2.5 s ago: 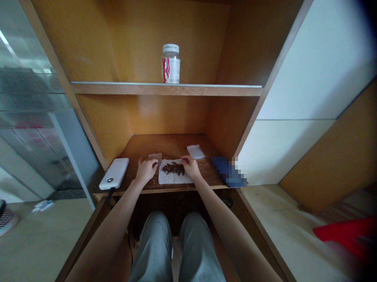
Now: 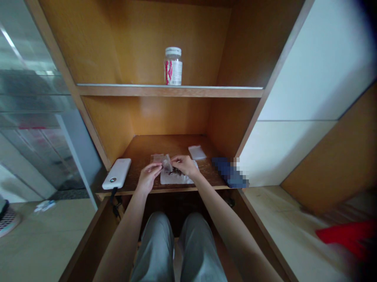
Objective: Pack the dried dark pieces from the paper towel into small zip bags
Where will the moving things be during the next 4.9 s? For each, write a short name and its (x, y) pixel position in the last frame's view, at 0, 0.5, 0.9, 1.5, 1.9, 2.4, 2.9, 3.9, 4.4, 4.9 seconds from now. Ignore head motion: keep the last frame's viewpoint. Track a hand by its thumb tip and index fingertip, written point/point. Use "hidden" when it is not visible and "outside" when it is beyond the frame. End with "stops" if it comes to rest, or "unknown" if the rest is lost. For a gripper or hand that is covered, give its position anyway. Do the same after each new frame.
left hand: (162, 168)/(160, 165) (162, 167)/(161, 168) (161, 168)/(161, 168) (162, 169)/(162, 169) (159, 167)/(159, 167) (160, 167)/(160, 167) (154, 165)/(153, 163) (162, 170)/(160, 157) (160, 168)/(160, 159) (163, 169)/(161, 161)
right hand: (172, 163)/(170, 165) (165, 166)/(164, 169) (164, 166)/(163, 168) (166, 168)/(164, 170) (167, 165)/(166, 166) (167, 165)/(163, 165) (169, 155)/(169, 155) (167, 159)/(166, 162) (184, 150)/(179, 152) unknown

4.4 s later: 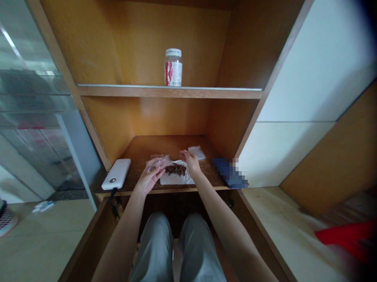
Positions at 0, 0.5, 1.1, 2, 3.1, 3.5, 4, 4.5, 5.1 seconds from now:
small clear zip bag: (159, 163) (160, 164) (175, 162) (166, 164) (169, 158) (170, 160) (171, 170) (170, 173) (169, 175)
left hand: (160, 168)/(160, 160) (163, 169)/(161, 161) (181, 167)/(179, 159) (167, 168)/(165, 161) (164, 167)/(165, 160) (160, 164)/(162, 160) (168, 169)/(169, 166) stops

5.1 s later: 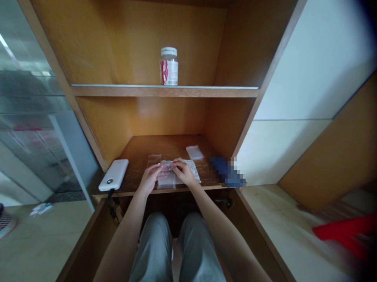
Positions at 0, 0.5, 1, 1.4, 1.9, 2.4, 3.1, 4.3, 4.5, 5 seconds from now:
small clear zip bag: (167, 175) (168, 174) (168, 175) (166, 176) (165, 176) (167, 176) (170, 175) (173, 153) (177, 149) (193, 150)
right hand: (173, 167)/(171, 171) (174, 165)/(170, 168) (172, 166)/(169, 169) (170, 169)/(168, 169) (170, 171)/(168, 170) (172, 168)/(170, 169) (174, 165)/(172, 167) (178, 162)/(176, 154) (184, 155)/(183, 148) (197, 150)/(196, 147)

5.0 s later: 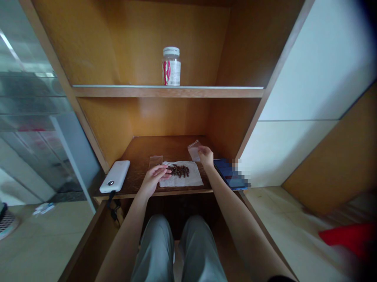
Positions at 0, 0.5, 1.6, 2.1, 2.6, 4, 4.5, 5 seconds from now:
small clear zip bag: (156, 161) (156, 161) (156, 161) (156, 161) (157, 158) (163, 166) stops
left hand: (166, 170)/(168, 167) (166, 170)/(168, 168) (160, 166)/(162, 164) (162, 170)/(161, 163) (157, 161)/(158, 160) (157, 165)/(157, 164) (158, 166)/(157, 165) (158, 167)/(154, 159)
right hand: (199, 151)/(199, 148) (200, 154)/(201, 150) (193, 159)/(196, 152) (193, 159)/(196, 153) (193, 156)/(196, 149) (175, 166)/(174, 169) stops

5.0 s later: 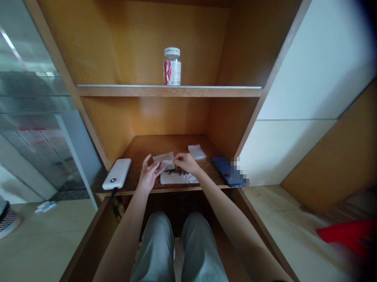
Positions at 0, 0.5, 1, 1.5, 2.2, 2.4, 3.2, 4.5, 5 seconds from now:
left hand: (159, 164)/(155, 157) (161, 166)/(161, 163) (159, 164)/(160, 164) (160, 165)/(160, 166) (162, 167)/(160, 169) (161, 166)/(160, 168) (156, 163)/(156, 163) (162, 166)/(162, 159) (171, 167)/(170, 160)
right hand: (174, 162)/(173, 164) (167, 162)/(166, 163) (163, 165)/(160, 165) (165, 164)/(161, 167) (167, 161)/(167, 161) (171, 158)/(169, 158) (170, 152)/(170, 153) (192, 154)/(185, 153) (193, 155)/(185, 155)

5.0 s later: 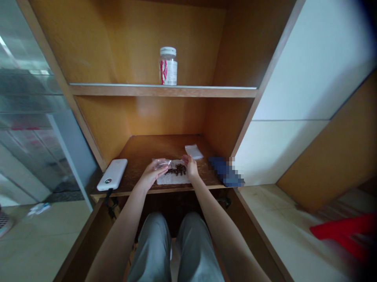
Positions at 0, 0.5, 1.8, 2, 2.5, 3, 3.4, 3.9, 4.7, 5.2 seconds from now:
small clear zip bag: (161, 164) (175, 161) (159, 165) (162, 165) (164, 158) (167, 160) (166, 164) (166, 165) (163, 174) (163, 175)
left hand: (167, 168)/(166, 161) (182, 166)/(180, 159) (163, 168)/(163, 162) (163, 168)/(162, 161) (160, 166)/(160, 160) (159, 165)/(160, 162) (160, 166)/(161, 163) (156, 164)/(162, 162) (161, 166)/(162, 165) (160, 166)/(161, 165)
right hand: (190, 156)/(182, 156) (188, 155)/(180, 157) (186, 156)/(181, 156) (176, 160)/(174, 163) (175, 158)/(175, 159) unknown

